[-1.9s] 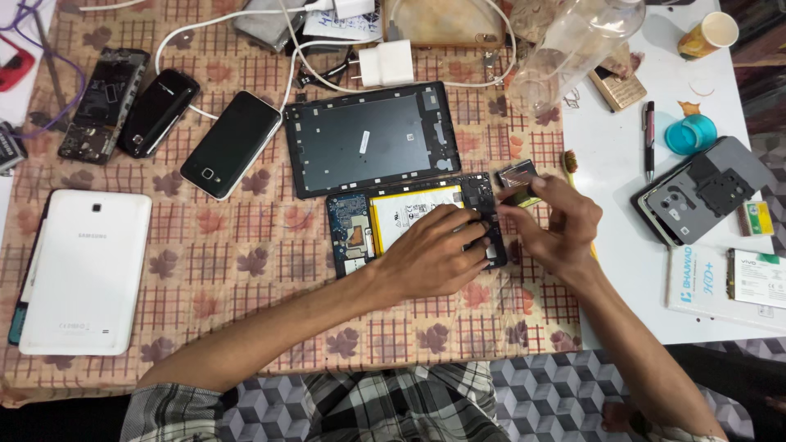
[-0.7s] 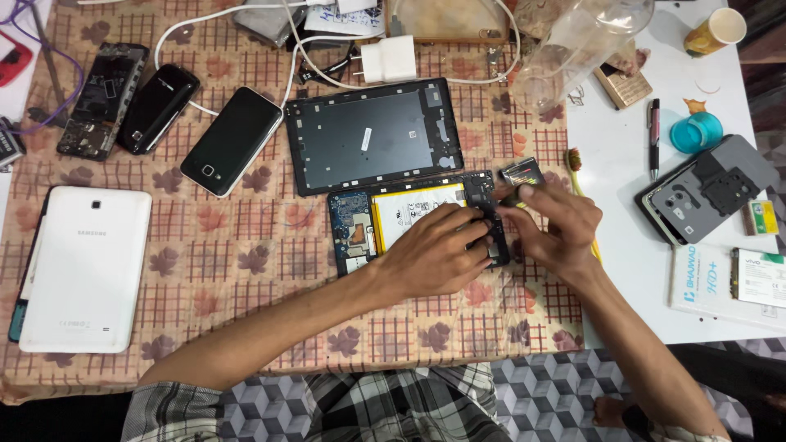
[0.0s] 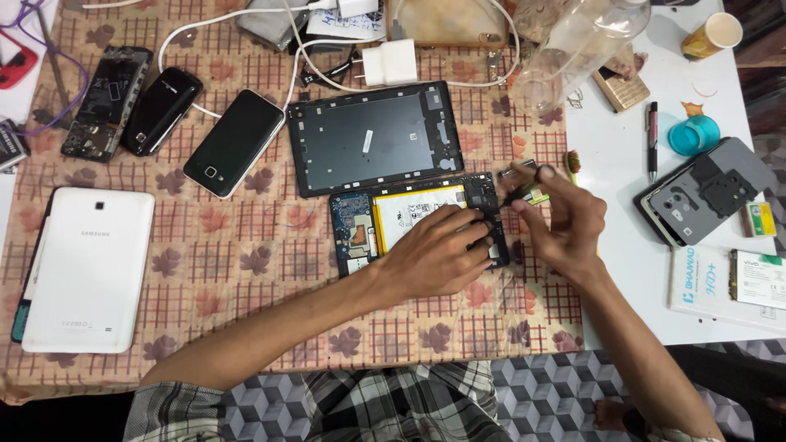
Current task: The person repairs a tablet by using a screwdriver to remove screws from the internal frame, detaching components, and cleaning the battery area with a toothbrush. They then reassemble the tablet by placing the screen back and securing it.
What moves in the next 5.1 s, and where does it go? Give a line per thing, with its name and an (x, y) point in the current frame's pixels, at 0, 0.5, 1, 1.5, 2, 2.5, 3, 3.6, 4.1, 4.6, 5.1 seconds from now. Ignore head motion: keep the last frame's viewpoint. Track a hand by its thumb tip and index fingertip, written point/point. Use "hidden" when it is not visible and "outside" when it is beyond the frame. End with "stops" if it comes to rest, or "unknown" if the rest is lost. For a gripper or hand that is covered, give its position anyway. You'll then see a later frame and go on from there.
green and black precision screwdriver: (521, 190) (521, 194) (515, 200) (517, 194) (517, 195) (523, 193) (524, 195) (556, 176) (488, 139) (426, 125) (384, 120)
right hand: (509, 204)/(540, 170) (496, 201)/(537, 176) (493, 211)/(535, 187) (503, 209)/(531, 176) (495, 206)/(531, 178) (499, 206)/(546, 169) (512, 203)/(546, 166) (532, 188)/(603, 155) (469, 161)/(514, 117) (418, 137)/(445, 85) (376, 137)/(397, 90)

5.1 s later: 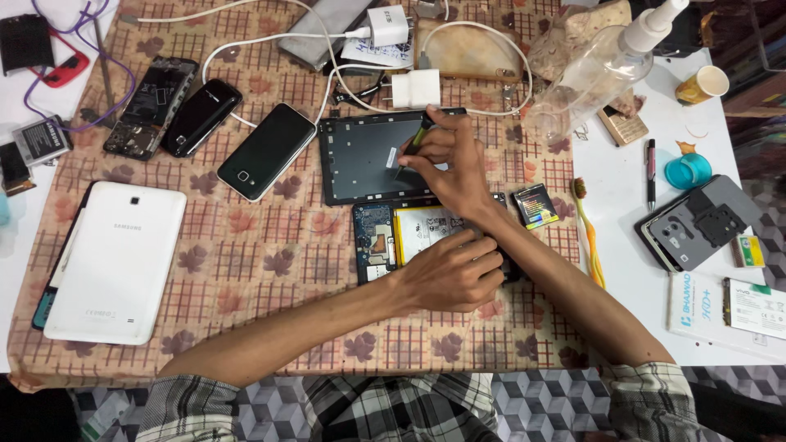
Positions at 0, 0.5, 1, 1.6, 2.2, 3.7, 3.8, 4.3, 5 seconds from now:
green and black precision screwdriver: (416, 140) (416, 138) (449, 134) (543, 163) (535, 168) (536, 171) (536, 171) (539, 171) (560, 167)
left hand: (495, 281)/(479, 275) (494, 281)/(477, 277) (496, 276)/(485, 271) (476, 217)/(482, 187) (484, 216)/(485, 199) (481, 214)/(482, 201) (481, 213)/(482, 202) (479, 214)/(482, 205) (476, 238)/(479, 232)
right hand: (407, 155)/(431, 113) (408, 152)/(435, 108) (436, 142)/(477, 101) (534, 169)/(586, 139) (524, 174)/(574, 141) (524, 177)/(582, 144) (525, 178)/(583, 145) (523, 180)/(584, 146) (548, 176)/(604, 133)

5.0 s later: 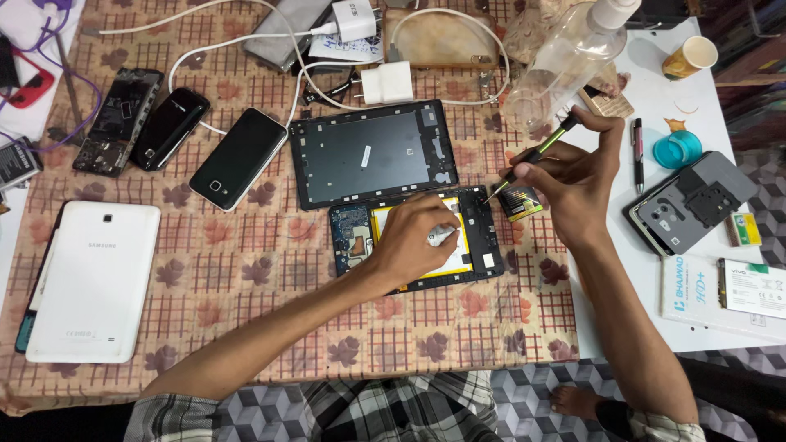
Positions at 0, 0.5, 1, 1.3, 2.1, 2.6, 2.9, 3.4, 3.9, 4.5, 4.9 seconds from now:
green and black precision screwdriver: (532, 156) (532, 154) (529, 157) (525, 162) (540, 181) (537, 180) (535, 182) (529, 182) stops
left hand: (453, 234)/(455, 227) (447, 225)/(450, 226) (454, 218)/(454, 214) (458, 215)/(452, 209) (453, 211)/(444, 198) (455, 213)/(446, 198) (458, 216)/(448, 201) (458, 216)/(449, 202) (457, 215)/(449, 205) (457, 214)/(450, 199) (458, 216)/(450, 198)
right hand: (520, 166)/(572, 118) (519, 165)/(570, 116) (519, 167)/(572, 120) (513, 172)/(568, 125) (512, 192)/(588, 167) (513, 185)/(587, 161) (510, 187)/(583, 163) (506, 190)/(577, 159) (506, 190)/(575, 161) (509, 188)/(577, 164) (505, 191)/(573, 159)

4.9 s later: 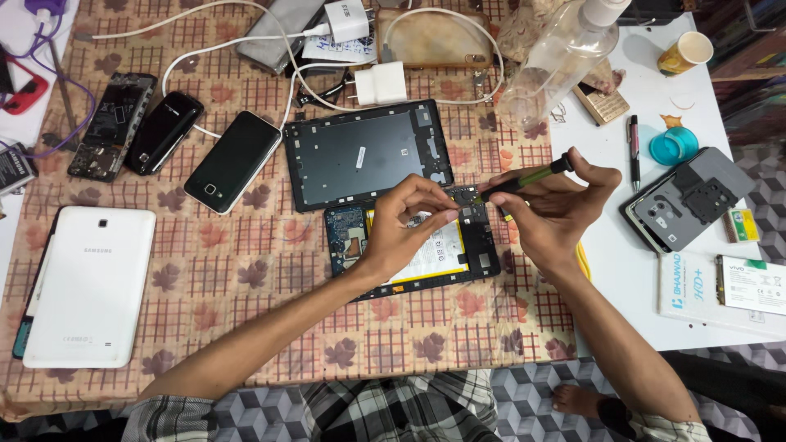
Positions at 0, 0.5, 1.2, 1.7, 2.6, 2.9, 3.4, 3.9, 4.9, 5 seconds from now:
green and black precision screwdriver: (518, 182) (514, 187) (514, 185) (517, 177) (521, 182) (520, 182) (520, 184) (513, 188) (507, 193) (503, 193)
left hand: (453, 217)/(444, 199) (451, 216)/(448, 205) (453, 216)/(449, 204) (468, 241)/(462, 237) (473, 260)/(468, 238) stops
right hand: (498, 191)/(565, 157) (493, 200)/(560, 169) (493, 197)/(559, 170) (502, 192)/(556, 157) (511, 193)/(559, 162) (510, 195)/(558, 164) (509, 198)/(555, 166) (504, 201)/(548, 173) (488, 206)/(520, 176) (494, 211)/(522, 180)

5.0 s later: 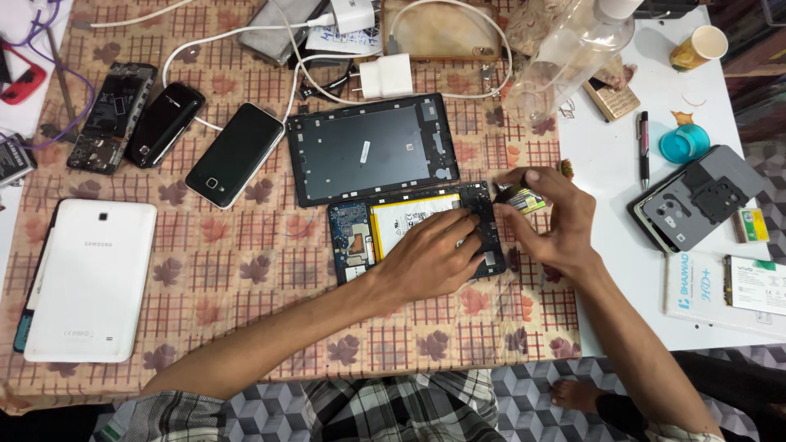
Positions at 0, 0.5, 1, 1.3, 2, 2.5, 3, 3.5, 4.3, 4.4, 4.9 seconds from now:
right hand: (500, 211)/(530, 179) (505, 200)/(537, 179) (490, 210)/(523, 182) (486, 205)/(522, 180) (490, 204)/(525, 176) (492, 204)/(525, 175) (500, 219)/(525, 189) (494, 203)/(525, 174) (501, 204)/(534, 175) (494, 203)/(534, 163) (494, 210)/(525, 181)

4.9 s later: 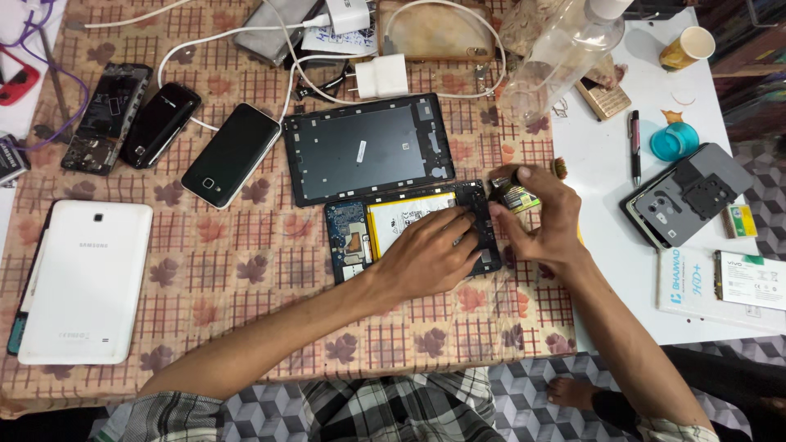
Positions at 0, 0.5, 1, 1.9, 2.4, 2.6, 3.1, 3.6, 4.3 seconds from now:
green and black precision screwdriver: (504, 188) (505, 187) (514, 183) (518, 183) (554, 171) (539, 169) (477, 133) (384, 119) (372, 125)
left hand: (475, 253)/(473, 233) (474, 254)/(472, 232) (474, 254)/(473, 233) (475, 255)/(471, 233) (473, 249)/(471, 231) (476, 252)/(471, 234) (477, 257)/(470, 237) (474, 260)/(464, 250) (469, 265)/(453, 264)
right hand: (492, 205)/(524, 176) (492, 196)/(522, 163) (493, 201)/(528, 162) (495, 194)/(536, 161) (528, 181)/(593, 152) (514, 178)/(571, 147) (462, 149)/(500, 97) (375, 139)/(389, 78) (366, 143)/(377, 85)

